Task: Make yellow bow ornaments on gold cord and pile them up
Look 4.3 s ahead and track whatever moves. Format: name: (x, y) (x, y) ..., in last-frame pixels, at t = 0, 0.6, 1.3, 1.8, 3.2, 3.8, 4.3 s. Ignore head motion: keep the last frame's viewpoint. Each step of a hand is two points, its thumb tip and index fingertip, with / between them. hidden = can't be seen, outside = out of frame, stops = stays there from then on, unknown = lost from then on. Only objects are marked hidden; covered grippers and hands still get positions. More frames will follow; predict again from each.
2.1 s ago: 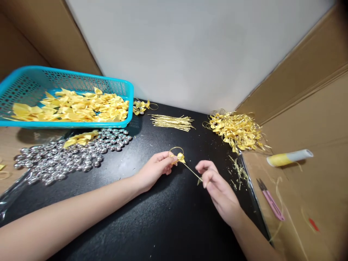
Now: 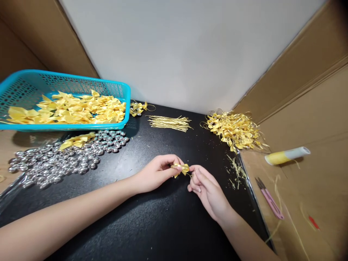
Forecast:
yellow bow ornament on gold cord: (183, 169) (183, 172) (175, 150) (175, 151) (178, 164) (179, 159) (180, 161)
left hand: (185, 169)/(181, 175) (186, 172)/(182, 178) (174, 150)/(167, 154) (172, 153)/(168, 158) (180, 165)/(170, 173) (180, 159)/(169, 165) (180, 159)/(171, 166)
right hand: (194, 169)/(189, 173) (188, 173)/(190, 177) (194, 176)/(189, 169) (194, 176)/(193, 176) (176, 114)/(178, 115) (204, 153)/(197, 151) (189, 170)/(190, 172)

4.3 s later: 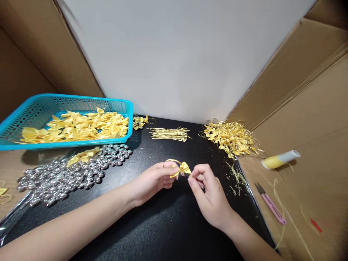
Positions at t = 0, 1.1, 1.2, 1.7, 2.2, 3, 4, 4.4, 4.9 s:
left hand: (182, 168)/(174, 176) (182, 171)/(173, 180) (182, 172)/(174, 181) (181, 171)/(172, 179) (181, 174)/(175, 183) (183, 173)/(175, 182) (184, 176)/(175, 186) (184, 177)/(176, 185) (181, 171)/(176, 179)
right hand: (191, 178)/(192, 180) (189, 175)/(187, 180) (188, 175)/(187, 181) (189, 174)/(188, 181) (191, 176)/(187, 181) (193, 174)/(189, 180) (193, 177)/(187, 183) (188, 177)/(185, 182) (187, 176)/(184, 179)

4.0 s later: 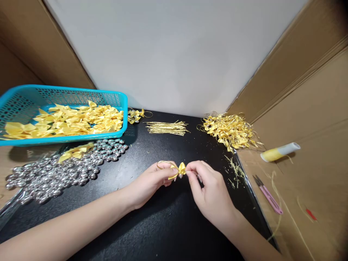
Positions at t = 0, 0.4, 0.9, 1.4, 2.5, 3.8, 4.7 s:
yellow bow ornament on gold cord: (181, 170) (180, 170) (179, 166) (175, 166) (172, 160) (182, 168) (183, 168)
left hand: (181, 170)/(172, 181) (182, 171)/(174, 180) (178, 166)/(173, 174) (177, 165)/(170, 177) (174, 161)/(169, 168) (182, 169)/(176, 178) (186, 175)/(178, 182)
right hand: (191, 171)/(185, 178) (186, 171)/(183, 176) (185, 170)/(182, 173) (184, 172)/(179, 170) (228, 158)/(228, 156) (211, 165)/(207, 163) (191, 177)/(186, 180)

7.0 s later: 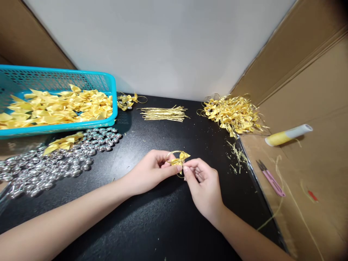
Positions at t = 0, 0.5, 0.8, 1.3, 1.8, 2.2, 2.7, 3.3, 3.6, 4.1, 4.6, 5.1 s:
yellow bow ornament on gold cord: (181, 159) (180, 160) (180, 160) (183, 161) (183, 163) (183, 162) (183, 161) (185, 163) (184, 163) (179, 154) (175, 152) (178, 159)
left hand: (185, 166)/(170, 173) (185, 168)/(164, 172) (183, 167)/(175, 169) (176, 163)/(175, 167) (174, 162)/(172, 166) (175, 163)/(172, 167) (177, 165)/(173, 170) (185, 167)/(181, 169) (182, 165)/(180, 168) (178, 156)/(175, 161) (176, 153)/(170, 157) (177, 163)/(176, 167)
right hand: (184, 168)/(182, 171) (183, 169)/(180, 173) (184, 168)/(181, 172) (185, 168)/(183, 172) (185, 169)/(184, 174) (186, 168)/(185, 174) (186, 168)/(184, 174) (186, 167)/(184, 170) (185, 167)/(182, 169) (182, 167)/(183, 173) (195, 164)/(189, 162) (183, 159)/(178, 161)

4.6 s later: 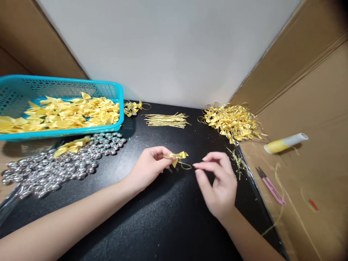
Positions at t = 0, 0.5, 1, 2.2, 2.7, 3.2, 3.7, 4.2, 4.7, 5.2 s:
yellow bow ornament on gold cord: (177, 157) (180, 164) (179, 164) (183, 170) (181, 171) (180, 168) (179, 164) (180, 172) (158, 165) (175, 169)
left hand: (178, 158)/(172, 162) (178, 168)/(177, 171) (178, 164)/(174, 168) (184, 173)/(184, 173) (181, 171)/(181, 174) (179, 166)/(182, 168) (170, 167)/(166, 164) (185, 170)/(180, 177) (171, 153)/(161, 160) (184, 168)/(186, 158)
right hand: (196, 169)/(191, 166) (185, 164)/(180, 166) (228, 158)/(224, 160) (219, 162)/(215, 162) (220, 164)/(217, 167) (216, 162)/(211, 162) (206, 165)/(203, 165) (207, 158)/(206, 157) (192, 166)/(186, 168) (183, 187)/(177, 192)

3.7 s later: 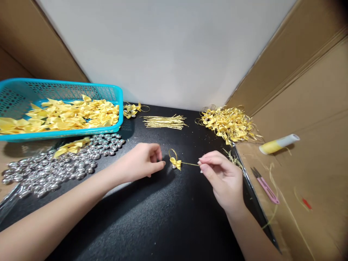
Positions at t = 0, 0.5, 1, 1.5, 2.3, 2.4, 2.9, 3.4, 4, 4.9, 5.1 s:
yellow bow ornament on gold cord: (176, 163) (177, 171) (155, 165) (172, 169) (178, 189) (181, 189) (172, 179) (174, 176) (175, 189) (178, 181) (180, 178)
left hand: (168, 167)/(163, 165) (182, 170)/(177, 177) (168, 153)/(158, 161) (181, 168)/(183, 159) (185, 183)/(183, 188) (186, 181)/(183, 187) (182, 171)/(180, 178) (180, 169)/(181, 174) (183, 182)/(183, 188) (179, 176)/(182, 178) (178, 174)/(182, 174)
right hand: (201, 165)/(198, 164) (202, 158)/(201, 157) (189, 166)/(182, 168) (179, 186)/(173, 190) (183, 173)/(179, 172) (184, 169)/(183, 163) (186, 171)/(181, 172) (186, 172)/(178, 160) (183, 170)/(178, 175) (186, 178)/(178, 178) (186, 174)/(182, 177)

